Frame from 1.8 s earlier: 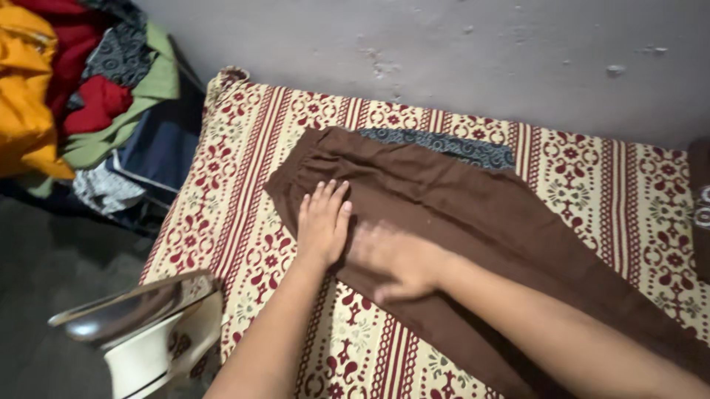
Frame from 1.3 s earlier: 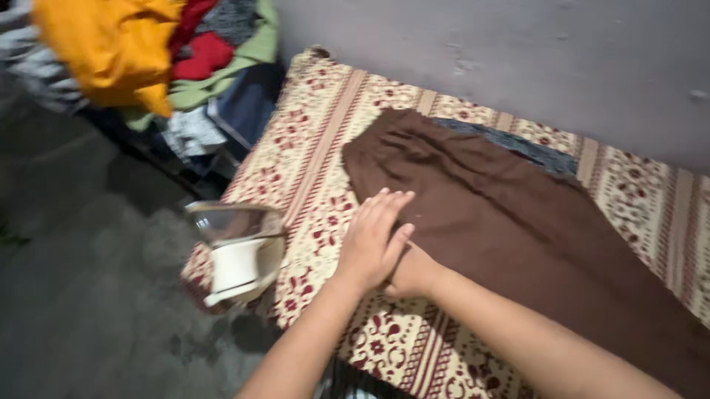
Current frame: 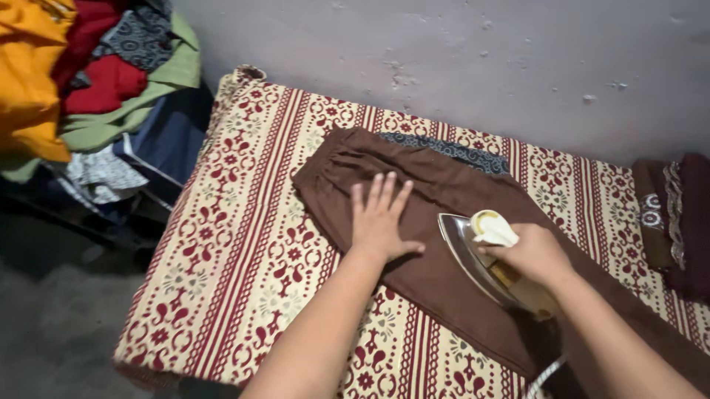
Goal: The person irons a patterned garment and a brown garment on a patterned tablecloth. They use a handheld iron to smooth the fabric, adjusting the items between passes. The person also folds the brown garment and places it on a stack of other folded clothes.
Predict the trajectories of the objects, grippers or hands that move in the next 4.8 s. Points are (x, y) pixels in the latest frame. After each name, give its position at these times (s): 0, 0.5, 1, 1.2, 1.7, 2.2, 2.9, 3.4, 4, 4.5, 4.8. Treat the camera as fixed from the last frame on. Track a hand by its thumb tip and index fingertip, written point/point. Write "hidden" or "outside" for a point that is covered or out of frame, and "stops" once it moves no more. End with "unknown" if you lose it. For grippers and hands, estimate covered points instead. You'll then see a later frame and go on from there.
cream and steel clothes iron: (494, 260) (472, 202) (444, 177) (428, 198) (423, 191) (435, 169) (509, 200) (515, 273) (527, 253) (588, 322) (620, 313)
brown trousers: (455, 260) (455, 260) (429, 242) (431, 243) (430, 248) (432, 244) (465, 257) (515, 280) stops
left hand: (417, 251)/(404, 183) (406, 260)/(377, 188) (377, 221)/(362, 151) (373, 222)/(357, 142) (370, 222)/(366, 148) (372, 221)/(364, 154) (372, 222)/(363, 158) (420, 204)/(413, 164) (427, 211)/(416, 169) (412, 217)/(412, 177) (385, 223)/(379, 186)
right hand: (483, 248)/(497, 237) (452, 195)/(482, 172) (430, 173)/(455, 146) (422, 197)/(440, 165) (415, 192)/(433, 165) (421, 167)/(446, 141) (494, 192)/(520, 166) (509, 272)/(535, 246) (524, 250)/(548, 224) (579, 310)/(609, 293) (605, 296)/(633, 275)

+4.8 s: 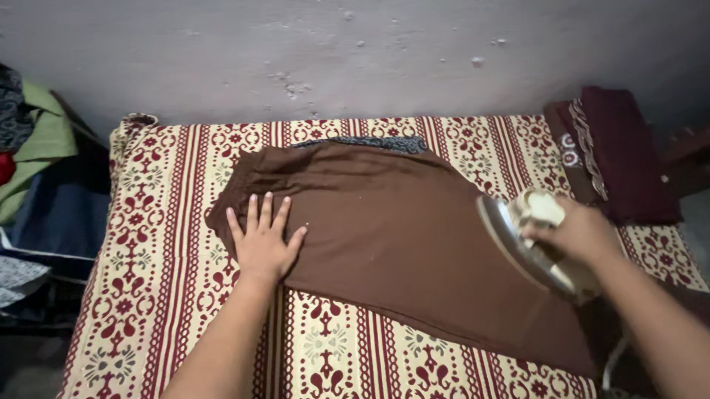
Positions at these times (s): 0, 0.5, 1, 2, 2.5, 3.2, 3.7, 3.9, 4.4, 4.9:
cream and steel clothes iron: (538, 244) (335, 270) (324, 249) (618, 303) (707, 355) (622, 342) (440, 249) (366, 236) (298, 265) (511, 284)
left hand: (306, 230)/(290, 196) (176, 225)/(205, 201) (238, 203)/(255, 180) (456, 264)/(450, 224) (573, 306)/(574, 262) (494, 279)/(496, 241) (313, 255)/(302, 219) (268, 262)/(255, 226) (220, 265)/(200, 232) (420, 275)/(407, 232)
right hand: (520, 234)/(540, 206) (334, 272)/(343, 244) (315, 256)/(325, 224) (607, 294)/(637, 266) (693, 343)/outside (614, 334)/(646, 313) (425, 240)/(448, 214) (353, 233)/(374, 203) (291, 273)/(304, 234) (493, 274)/(515, 240)

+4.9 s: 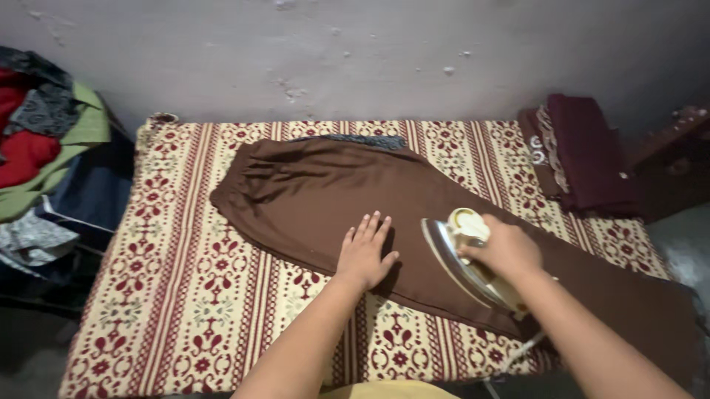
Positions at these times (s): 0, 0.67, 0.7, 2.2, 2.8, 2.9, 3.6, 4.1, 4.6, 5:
cream and steel clothes iron: (475, 263) (468, 208) (468, 206) (585, 333) (653, 331) (613, 323) (360, 257) (236, 270) (143, 122) (129, 161)
left hand: (395, 254)/(386, 216) (400, 251)/(388, 218) (400, 250)/(388, 218) (486, 279)/(477, 242) (492, 287)/(493, 254) (468, 282)/(467, 248) (238, 325)/(207, 301) (89, 327)/(44, 305) (3, 319)/outside (58, 276)/(24, 252)
right hand: (458, 252)/(480, 224) (454, 199)/(476, 177) (453, 196)/(475, 175) (584, 335)/(606, 308) (645, 319)/(675, 300) (608, 316)/(631, 294) (345, 266)/(356, 233) (210, 265)/(217, 238) (123, 111)/(154, 99) (113, 204)/(147, 169)

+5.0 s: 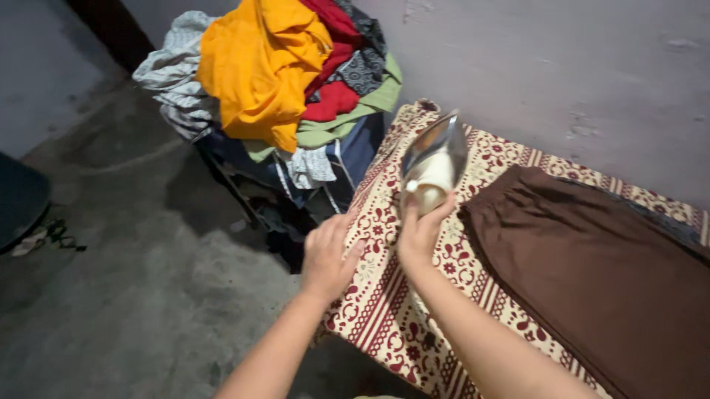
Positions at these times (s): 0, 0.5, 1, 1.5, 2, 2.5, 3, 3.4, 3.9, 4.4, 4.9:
cream and steel clothes iron: (433, 168) (402, 218) stops
brown trousers: (616, 288) (616, 288) (616, 288) outside outside hidden hidden hidden hidden hidden hidden
left hand: (362, 243)/(351, 211) (471, 300)/(450, 269) (498, 241)/(442, 243) (511, 227)/(499, 229) (635, 234)/(626, 217) outside unknown
right hand: (413, 202)/(453, 186) (450, 268)/(465, 234) (605, 363)/(609, 336) (575, 314)/(579, 291) (611, 290)/(633, 252) outside unknown

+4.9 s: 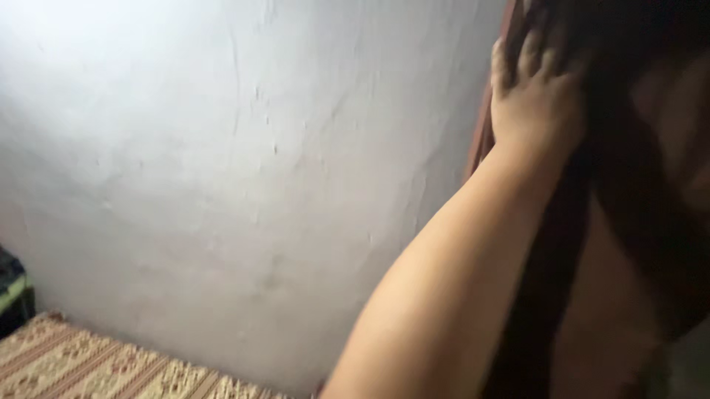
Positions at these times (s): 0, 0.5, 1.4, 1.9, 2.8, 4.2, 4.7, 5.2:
brown trousers: (610, 188) (547, 162) (519, 188) (519, 188) hidden hidden hidden hidden
left hand: (583, 90)/(599, 29) (526, 127)/(523, 60) (461, 293)/(478, 241) (370, 378)/(388, 334) outside outside outside outside
right hand: (521, 29)/outside (545, 14)/outside (491, 268)/(517, 230) (414, 355)/(449, 312) outside outside outside outside

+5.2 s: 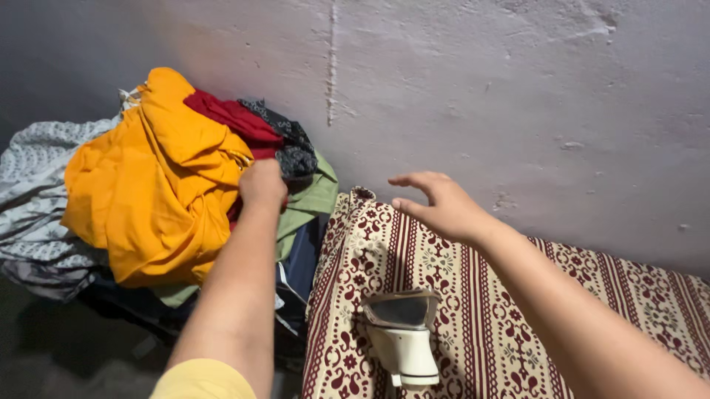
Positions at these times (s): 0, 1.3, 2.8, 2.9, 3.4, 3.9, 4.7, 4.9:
blue-grey patterned top: (291, 155) (264, 148) (492, 83) (556, 85) (660, 345) (650, 377) outside outside
orange garment: (153, 183) (154, 312) hidden hidden hidden hidden hidden hidden
dark red garment: (238, 122) (213, 169) hidden hidden hidden hidden hidden hidden
left hand: (278, 179)/(279, 176) (241, 237)/(180, 206) (440, 156)/(418, 78) (446, 128)/(444, 86) (566, 358)/(557, 355) outside (532, 372)/(533, 355) outside/(535, 394)
right hand: (396, 204)/(394, 181) (270, 103)/(269, 110) outside outside outside outside outside outside

